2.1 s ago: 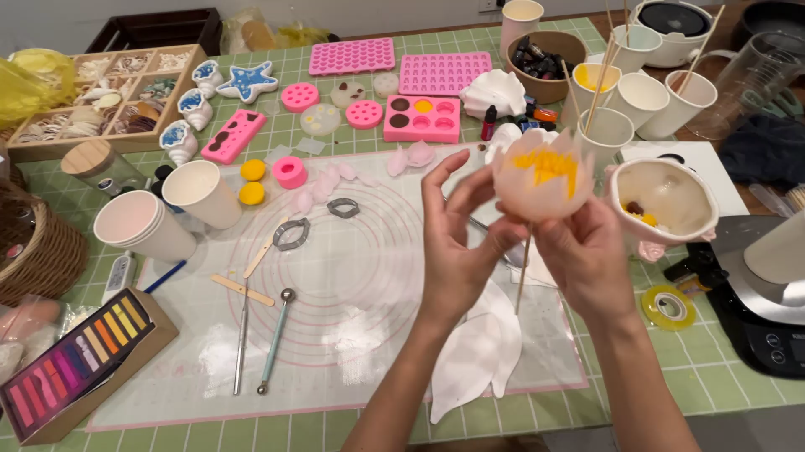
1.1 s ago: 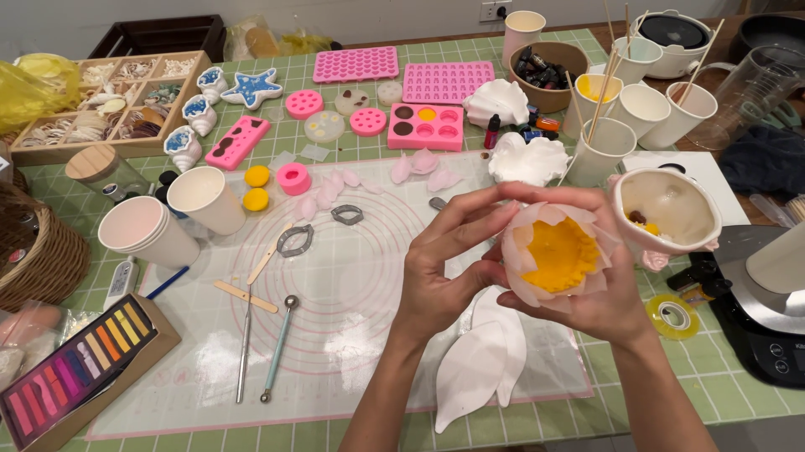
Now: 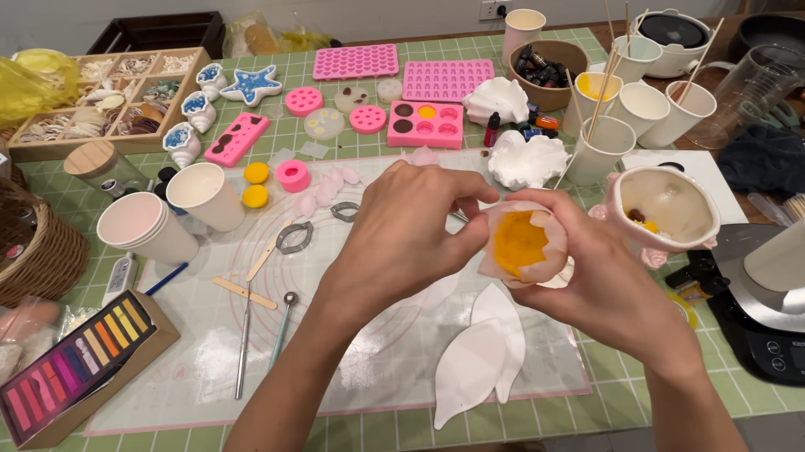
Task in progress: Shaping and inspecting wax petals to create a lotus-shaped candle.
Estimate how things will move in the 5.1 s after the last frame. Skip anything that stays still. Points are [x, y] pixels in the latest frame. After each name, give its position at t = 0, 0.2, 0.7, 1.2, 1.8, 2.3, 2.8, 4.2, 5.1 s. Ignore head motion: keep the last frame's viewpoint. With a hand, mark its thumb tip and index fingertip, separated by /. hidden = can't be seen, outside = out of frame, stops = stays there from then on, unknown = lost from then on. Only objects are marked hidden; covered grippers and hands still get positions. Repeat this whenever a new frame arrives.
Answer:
pink wax lotus with yellow center on a stick: [523, 244] [520, 251] [530, 249] [572, 243] [586, 245] [577, 243] [607, 215] [605, 230] [553, 191]
left hand: [486, 221]/[494, 201] [486, 227]/[488, 215] [499, 226]/[490, 218] [475, 192]/[476, 183] [534, 220]/[536, 218] [507, 234]/[507, 223] [509, 223]/[506, 239] [613, 298]/[629, 269] [504, 225]/[489, 203]
right hand: [508, 295]/[512, 203] [512, 301]/[511, 209] [514, 300]/[517, 211] [524, 291]/[545, 201] [530, 280]/[572, 201] [524, 270]/[573, 197] [551, 241]/[625, 169] [547, 220]/[624, 192] [531, 244]/[536, 149]

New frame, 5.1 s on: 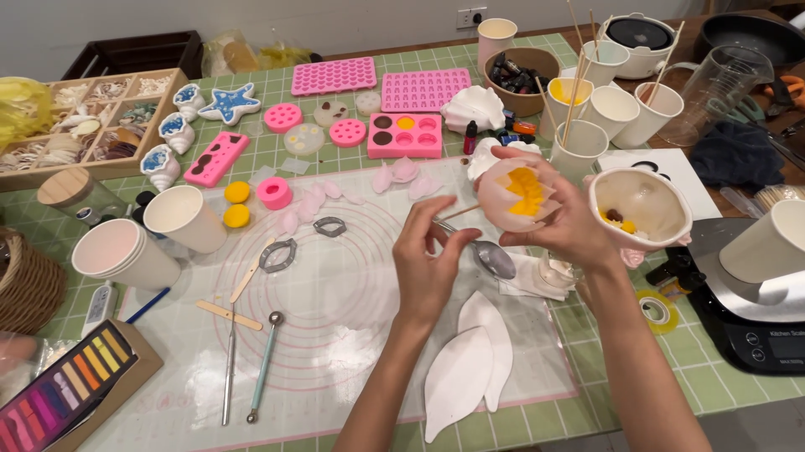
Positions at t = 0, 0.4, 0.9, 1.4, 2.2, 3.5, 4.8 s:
pink wax lotus with yellow center on a stick: [518, 195] [398, 147] [266, 135] [410, 195] [495, 231] [544, 190] [503, 229]
left hand: [473, 230]/[457, 210] [365, 168]/[368, 158] [238, 166]/[243, 146] [400, 201]/[398, 170] [452, 235]/[459, 219] [497, 212]/[513, 199] [486, 198]/[495, 190]
right hand: [500, 248]/[500, 155] [447, 230]/[455, 131] [448, 232]/[448, 205] [424, 271]/[480, 172] [441, 249]/[503, 188] [513, 242]/[538, 168] [467, 241]/[505, 194]

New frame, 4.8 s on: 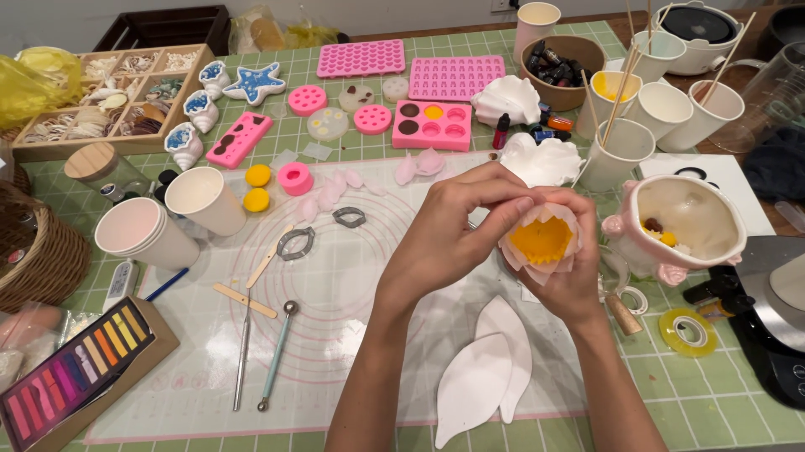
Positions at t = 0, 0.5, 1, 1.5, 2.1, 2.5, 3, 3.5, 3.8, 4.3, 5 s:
pink wax lotus with yellow center on a stick: [541, 239] [537, 233] [575, 222] [596, 203] [578, 209] [574, 211] [583, 196] [572, 195] [572, 195] [569, 195] [581, 191]
small metal petal cutter: [348, 217] [348, 217] [348, 217] [348, 217] [348, 217] [348, 217] [355, 213] [356, 236] [348, 263] stops
left hand: [527, 207]/[537, 198] [521, 201]/[529, 191] [353, 157]/[350, 148] [226, 200]/[222, 201] [176, 250]/[165, 244] [302, 252]/[294, 227] [349, 221]/[344, 202] [353, 244]/[352, 226] [351, 275]/[345, 256] stops
right hand: [499, 247]/[545, 201] [499, 251]/[539, 198] [521, 243]/[570, 178] [552, 225]/[590, 163] [553, 229]/[567, 199] [554, 228]/[555, 186] [565, 221]/[568, 187] [563, 217]/[566, 184] [566, 218]/[569, 190] [563, 218]/[565, 190] [558, 216]/[579, 169]

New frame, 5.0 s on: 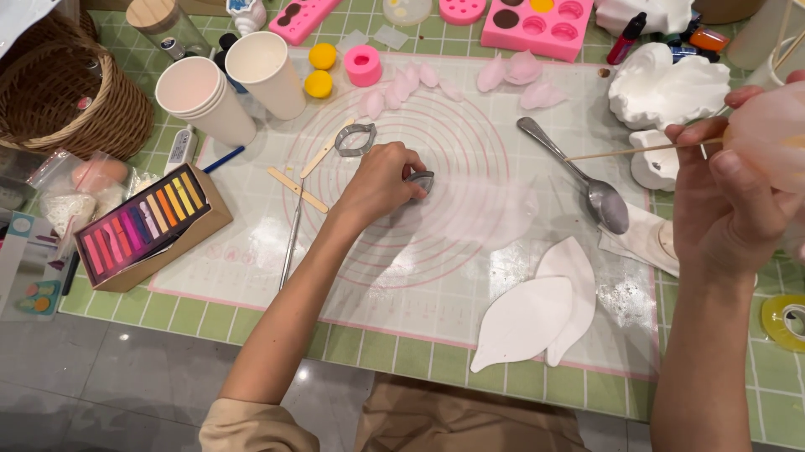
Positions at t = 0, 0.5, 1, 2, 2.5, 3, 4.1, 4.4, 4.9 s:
pink wax lotus with yellow center on a stick: [770, 136] [756, 140] [757, 137] [754, 132] [749, 132] [748, 129] [752, 128] [756, 123] [762, 121]
small metal petal cutter: [419, 183] [419, 184] [420, 183] [420, 183] [415, 165] [447, 187] [454, 185] [452, 184] [447, 188]
left hand: [421, 196]/[419, 171] [419, 194]/[417, 172] [416, 195]/[417, 176] [413, 193]/[415, 176] [413, 177]/[411, 155] [446, 198]/[444, 179] [451, 194]/[449, 172] [442, 189]/[446, 167] [453, 173]/[467, 153]
right hand: [718, 166]/[776, 104] [712, 171]/[760, 113] [713, 167]/[765, 107] [725, 161]/[732, 118] [724, 160]/[734, 115] [732, 161]/[740, 113] [731, 161]/[742, 115] [737, 157]/[749, 120] [746, 154]/[758, 117]

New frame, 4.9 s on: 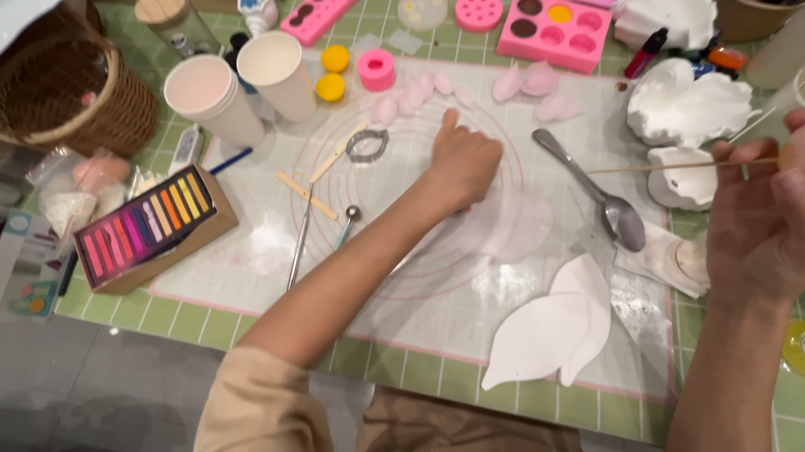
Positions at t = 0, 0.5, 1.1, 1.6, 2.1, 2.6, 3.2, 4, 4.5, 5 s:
pink wax lotus with yellow center on a stick: [794, 153] [787, 158] [792, 154] [798, 152] [801, 152] [802, 154] outside stops
small metal petal cutter: [460, 200] [455, 204] [479, 158] [490, 202] [490, 201] [500, 196] [502, 198] [490, 206] [492, 172] [524, 203]
left hand: [466, 184]/[481, 166] [454, 209]/[465, 181] [480, 171]/[470, 147] [494, 216]/[489, 192] [494, 216]/[490, 192] [483, 206]/[489, 192] [482, 196]/[492, 192] [483, 212]/[485, 197] [496, 185]/[488, 163] [528, 216]/[520, 193]
right hand: [775, 186]/[789, 148] [770, 185]/[779, 153] [776, 182]/[787, 150] [783, 184]/[794, 144] [785, 185]/[795, 148] [782, 186]/[796, 145] [795, 190]/outside [788, 200]/outside [786, 199]/outside outside

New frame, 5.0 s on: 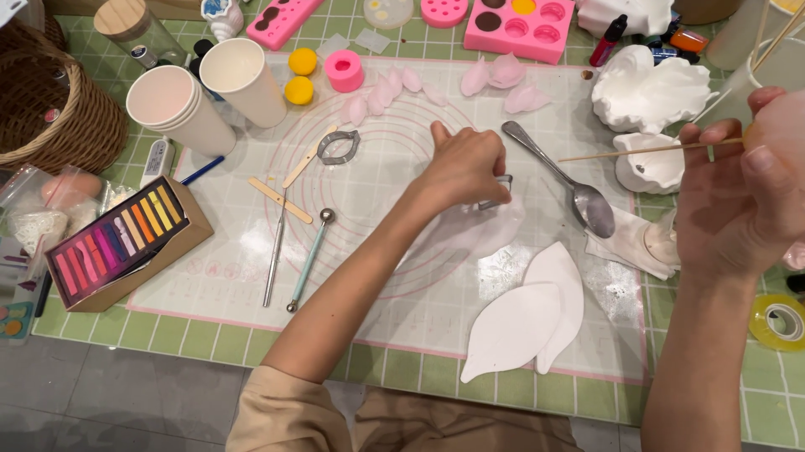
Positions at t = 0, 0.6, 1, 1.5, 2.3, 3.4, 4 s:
small metal petal cutter: [496, 192] [498, 198] [496, 199] [500, 195] [495, 198] [492, 198] [420, 181]
left hand: [500, 204]/[491, 182] [499, 211]/[495, 189] [496, 208]/[493, 188] [492, 208]/[490, 185] [491, 206]/[489, 187] [496, 205]/[494, 175] [419, 199]/[411, 173]
right hand: [755, 166]/[760, 117] [760, 167]/[765, 116] [759, 168]/[761, 119] [745, 170]/[795, 112] [752, 171]/[795, 116] [748, 169]/[798, 117] [761, 169]/[767, 118]

